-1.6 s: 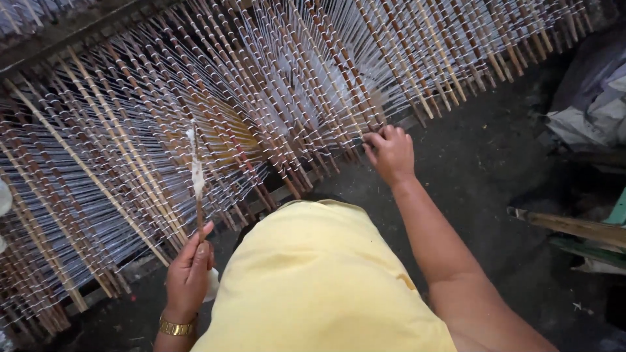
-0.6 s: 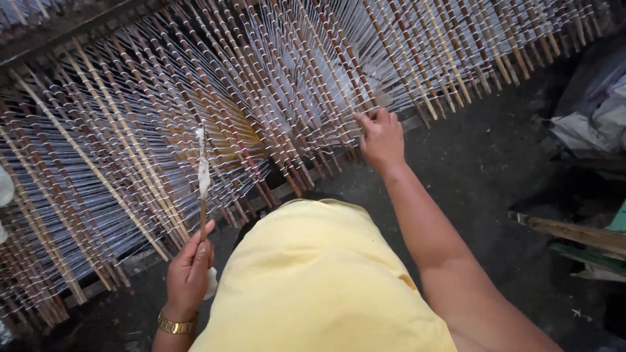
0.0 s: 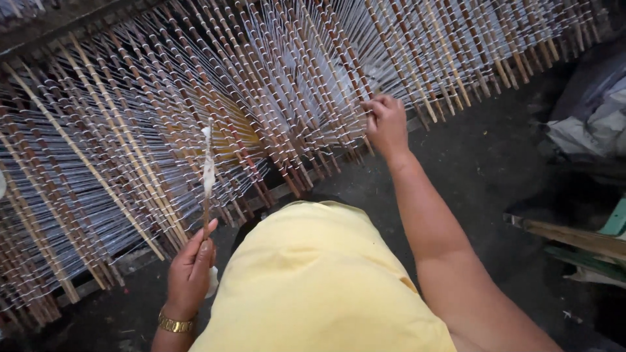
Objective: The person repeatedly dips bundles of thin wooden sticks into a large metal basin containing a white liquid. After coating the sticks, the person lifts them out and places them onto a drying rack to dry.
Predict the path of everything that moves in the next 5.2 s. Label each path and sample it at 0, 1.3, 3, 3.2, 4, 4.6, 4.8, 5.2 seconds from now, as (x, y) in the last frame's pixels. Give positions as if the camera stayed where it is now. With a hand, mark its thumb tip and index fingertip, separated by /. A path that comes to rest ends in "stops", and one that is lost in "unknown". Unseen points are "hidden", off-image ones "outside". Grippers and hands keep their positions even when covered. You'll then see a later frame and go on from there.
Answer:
wax-coated wooden stick: (207, 200) (90, 182) outside outside outside outside outside outside
bundle of three wooden rods with hanging white wicks: (344, 57) outside outside outside outside outside outside outside
left hand: (208, 244)/(211, 222) (97, 233)/(110, 208) outside outside outside outside outside outside
right hand: (372, 112)/(360, 104) (417, 73)/(428, 70) outside unknown

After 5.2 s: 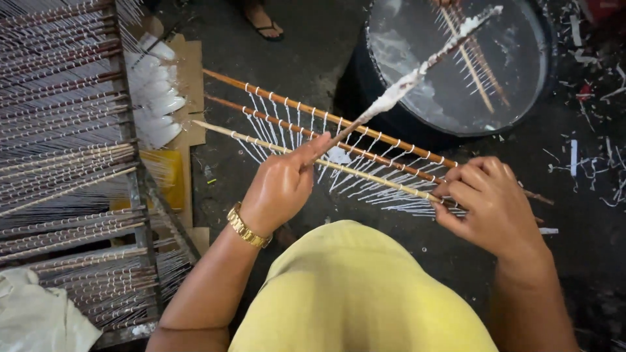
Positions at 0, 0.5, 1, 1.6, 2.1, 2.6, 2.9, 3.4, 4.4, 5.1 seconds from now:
wax-coated wooden stick: (362, 119) (355, 115) (417, 163) (244, 87) (292, 99) (307, 106) (314, 115) (246, 108) (295, 165) (319, 156)
bundle of three wooden rods with hanging white wicks: (357, 152) (357, 148) (355, 153) (369, 145) (375, 143) (369, 140) (363, 140) (395, 81) outside outside
left hand: (303, 165)/(325, 134) (301, 164)/(325, 126) (337, 185)/(363, 149) (231, 144)/(241, 112) (255, 147)/(269, 115) (261, 150)/(276, 118) (262, 149)/(276, 115) (248, 133)/(261, 110) (296, 184)/(288, 199) (316, 171)/(315, 174)
right hand: (439, 202)/(443, 199) (436, 202)/(439, 199) (427, 202)/(431, 204) (448, 207)/(451, 201) (457, 209)/(458, 205) (445, 203)/(449, 198) (437, 207)/(441, 204) (474, 173)/(478, 162) (538, 38)/(542, 33) (512, 54)/(514, 52)

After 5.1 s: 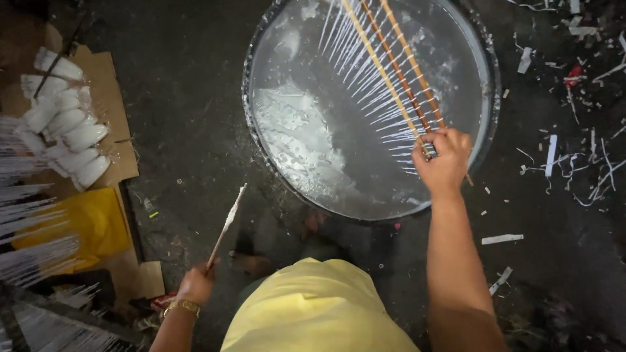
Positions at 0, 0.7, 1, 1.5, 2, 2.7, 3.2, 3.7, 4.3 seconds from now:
wax-coated wooden stick: (219, 242) (215, 254) (209, 251) (259, 164) (326, 132) (338, 138) (266, 189) (243, 214) (216, 215)
bundle of three wooden rods with hanging white wicks: (393, 61) (365, 77) (364, 77) (452, 52) (449, 39) (533, 29) (391, 65) (353, 78) (366, 85)
left hand: (212, 267)/(217, 263) (209, 281)/(218, 274) (207, 275)/(216, 265) (245, 202)/(253, 191) (292, 164)/(298, 146) (308, 161)/(311, 159) (244, 212)/(249, 206) (223, 246)/(228, 234) (196, 251)/(204, 235)
right hand: (421, 142)/(423, 141) (397, 147)/(398, 144) (399, 149)/(402, 144) (480, 140)/(497, 136) (515, 153)/(520, 141) (612, 192)/(622, 182) (431, 161)/(441, 154) (391, 153)/(394, 150) (406, 151)/(411, 144)

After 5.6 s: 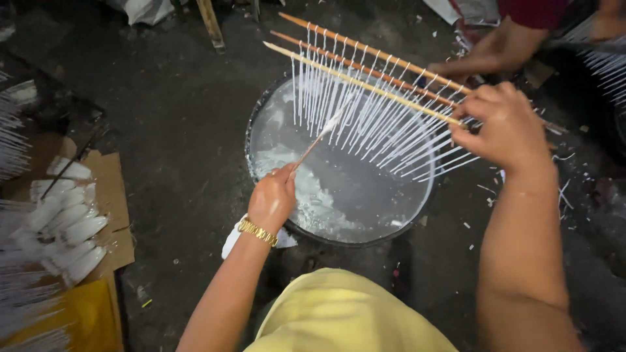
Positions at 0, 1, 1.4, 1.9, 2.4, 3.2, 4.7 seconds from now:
wax-coated wooden stick: (311, 149) (306, 170) (307, 175) (296, 201) (186, 242) (139, 302) (203, 114)
bundle of three wooden rods with hanging white wicks: (391, 78) (389, 64) (391, 74) (380, 71) (294, 85) (111, 129) outside
left hand: (291, 177)/(292, 164) (281, 213)/(281, 192) (289, 202)/(288, 186) (278, 229)/(278, 222) (170, 292)/(165, 267) (127, 329)/(135, 330) (189, 160)/(182, 136)
right hand: (457, 127)/(457, 119) (481, 126)/(483, 119) (482, 130)/(485, 126) (470, 132)/(480, 126) (388, 147)/(400, 140) (233, 179)/(233, 162) outside

